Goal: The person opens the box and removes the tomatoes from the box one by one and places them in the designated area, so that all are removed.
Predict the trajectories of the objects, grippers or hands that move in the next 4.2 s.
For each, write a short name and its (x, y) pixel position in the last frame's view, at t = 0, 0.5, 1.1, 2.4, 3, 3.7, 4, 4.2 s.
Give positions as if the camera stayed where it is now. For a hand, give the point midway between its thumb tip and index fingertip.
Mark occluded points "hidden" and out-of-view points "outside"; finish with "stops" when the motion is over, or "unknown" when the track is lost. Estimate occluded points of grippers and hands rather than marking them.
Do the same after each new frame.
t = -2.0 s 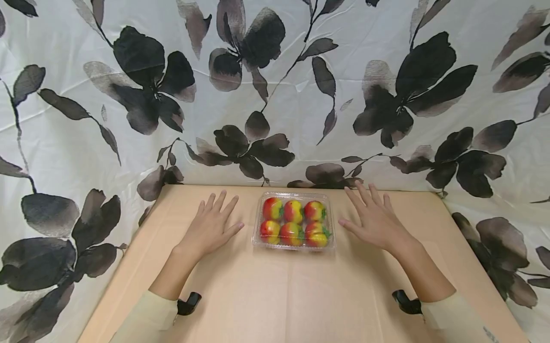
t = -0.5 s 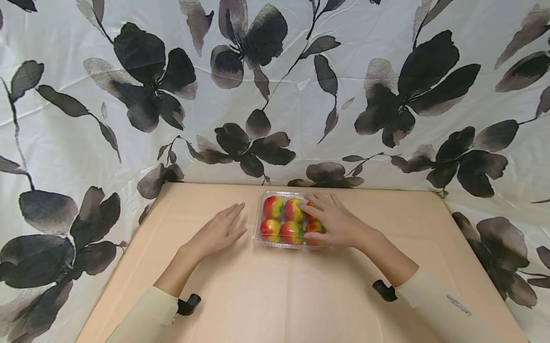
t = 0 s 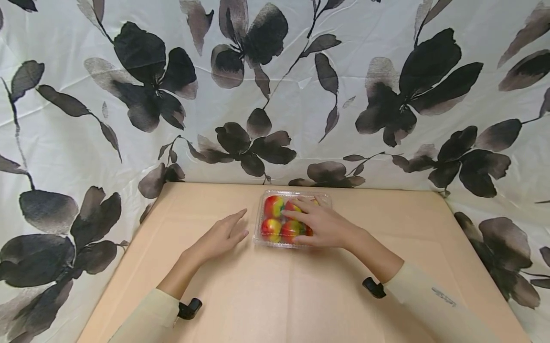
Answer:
left hand: (245, 222) (246, 227) (250, 234) (252, 241) stops
right hand: (286, 229) (273, 237) (264, 245) (256, 246) (251, 246) (255, 242) stops

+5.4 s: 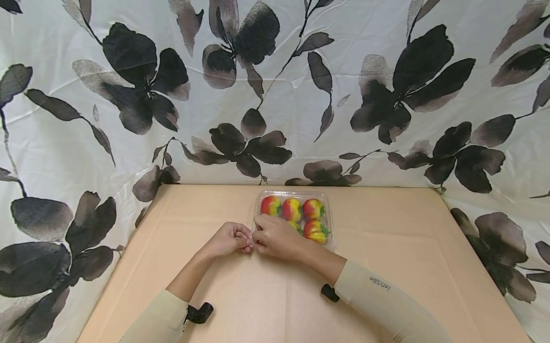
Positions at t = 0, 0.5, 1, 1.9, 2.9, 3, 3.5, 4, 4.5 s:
left hand: (248, 243) (248, 243) (248, 243) (250, 235) (248, 220) (249, 219) (261, 216) (280, 222) (297, 231)
right hand: (254, 243) (254, 243) (251, 245) (264, 246) (297, 235) (301, 235) (322, 230) (334, 231) (340, 238)

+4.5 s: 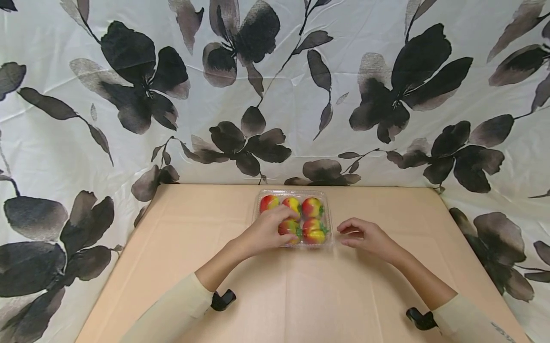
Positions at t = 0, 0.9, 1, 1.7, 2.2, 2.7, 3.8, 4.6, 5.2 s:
left hand: (297, 231) (322, 244) (323, 245) (328, 248) (329, 246) stops
right hand: (339, 238) (334, 246) stops

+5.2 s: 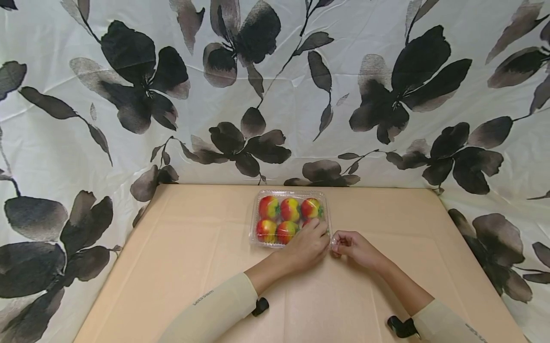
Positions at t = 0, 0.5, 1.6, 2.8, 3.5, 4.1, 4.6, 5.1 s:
clear plastic clamshell box: (290, 219) (291, 219) (290, 220) (290, 216) (291, 213) (292, 208) (291, 203) (291, 198)
left hand: (327, 244) (328, 244) (329, 243) (323, 225) (305, 206) (280, 180) (269, 162) (269, 153)

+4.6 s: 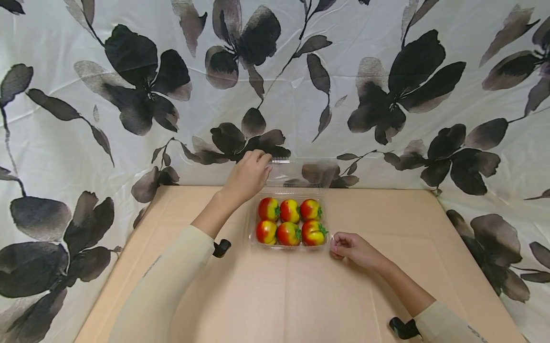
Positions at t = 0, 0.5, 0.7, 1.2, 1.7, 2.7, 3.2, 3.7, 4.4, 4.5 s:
left hand: (269, 162) (269, 154) (268, 152) (266, 154) (264, 157) (258, 183) (252, 200) (248, 208) (248, 223) (249, 225)
right hand: (331, 252) (332, 249) (332, 249) (332, 249) (337, 242) (334, 226) (327, 223) (319, 226) (313, 233) (312, 234)

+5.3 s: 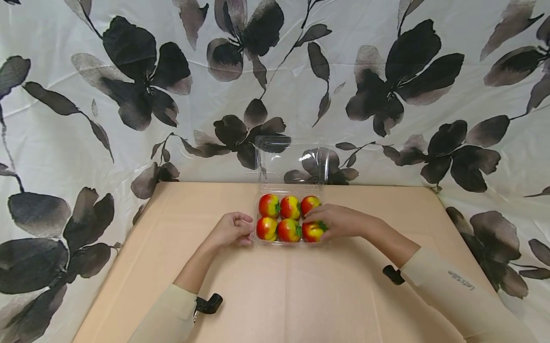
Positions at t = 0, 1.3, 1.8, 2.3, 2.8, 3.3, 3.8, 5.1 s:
red and yellow tomato: (313, 231) (310, 231) (310, 231) (310, 231) (311, 231) (313, 229) (316, 227) (344, 217)
right hand: (311, 234) (303, 234) (302, 236) (303, 237) (304, 236) (306, 235) (309, 233) (339, 219)

